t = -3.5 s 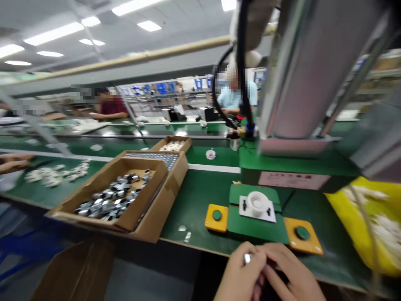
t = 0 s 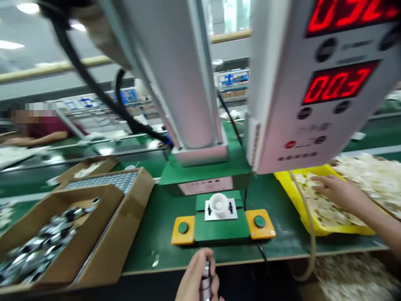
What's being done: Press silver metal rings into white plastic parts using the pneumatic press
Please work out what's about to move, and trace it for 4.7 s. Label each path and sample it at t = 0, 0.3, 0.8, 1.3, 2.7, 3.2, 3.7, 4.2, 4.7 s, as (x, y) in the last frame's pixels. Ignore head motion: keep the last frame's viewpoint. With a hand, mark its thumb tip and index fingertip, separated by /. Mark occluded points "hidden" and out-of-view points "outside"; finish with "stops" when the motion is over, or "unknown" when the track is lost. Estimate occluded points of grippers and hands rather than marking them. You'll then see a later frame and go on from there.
handful of silver metal rings: (206, 280) (206, 289) (176, 290) (165, 260) hidden hidden (207, 242) (214, 207) (212, 211)
white plastic part: hidden (272, 200) (214, 206) (215, 206) hidden hidden hidden hidden hidden
white plastic part: hidden hidden hidden hidden hidden hidden hidden (298, 180) (239, 199)
left hand: (204, 250)/(211, 254) (203, 254)/(213, 254) (178, 268)/(189, 270) (172, 253)/(180, 250) unknown
right hand: (312, 183)/(311, 179) (277, 208)/(271, 195) (215, 210)/(211, 203) (227, 227)/(221, 206) (202, 192)/(205, 187) (308, 186)/(299, 180) (307, 185)/(309, 181) (300, 187)/(300, 180) (239, 206)/(234, 195)

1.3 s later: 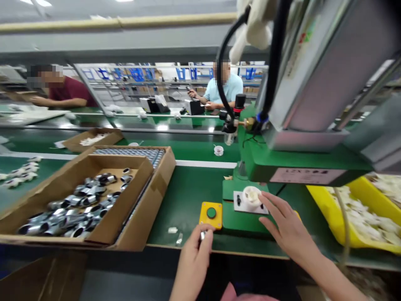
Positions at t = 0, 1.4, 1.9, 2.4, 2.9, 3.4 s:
handful of silver metal rings: (203, 237) hidden hidden (254, 229) (263, 196) (265, 199)
white plastic part: hidden hidden hidden hidden (344, 188) (285, 195)
right hand: (264, 219)/(260, 198) (255, 179)/(251, 175) (356, 196)/(344, 188) (343, 195)/(344, 191) (347, 196)/(346, 188) (286, 201)/(279, 189)

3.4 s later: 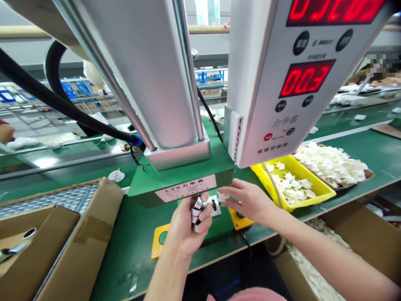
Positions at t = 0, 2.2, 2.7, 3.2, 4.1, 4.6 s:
handful of silver metal rings: (197, 213) hidden hidden (182, 252) (173, 271) (172, 265)
right hand: (224, 203)/(218, 193) (188, 199)/(186, 191) (276, 165)/(269, 161) (274, 166)/(277, 163) (206, 200)/(199, 210) (210, 205)/(200, 196)

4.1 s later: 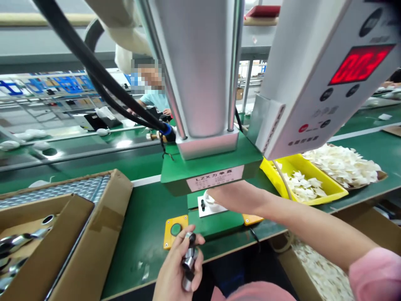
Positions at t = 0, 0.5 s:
right hand: (219, 193)/(212, 203) (223, 199)/(213, 190)

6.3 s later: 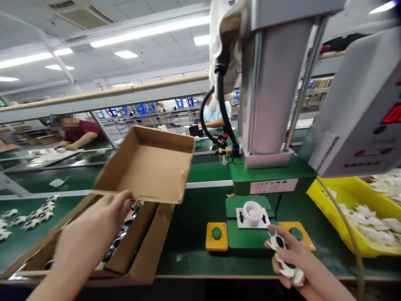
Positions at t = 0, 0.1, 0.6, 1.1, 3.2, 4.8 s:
shallow cardboard tray: hidden (178, 167) (198, 199) (198, 205) stops
handful of silver metal rings: hidden hidden hidden (201, 269) (243, 251) hidden
bunch of white parts with rings: (285, 258) (295, 262) (287, 245) (203, 204) stops
white plastic part: hidden hidden hidden hidden (268, 205) (254, 209)
right hand: (276, 245)/(271, 227) (290, 248)/(282, 229) (284, 233)/(279, 216) (213, 184)/(211, 186) (280, 210)/(270, 197) (301, 234)/(294, 219)

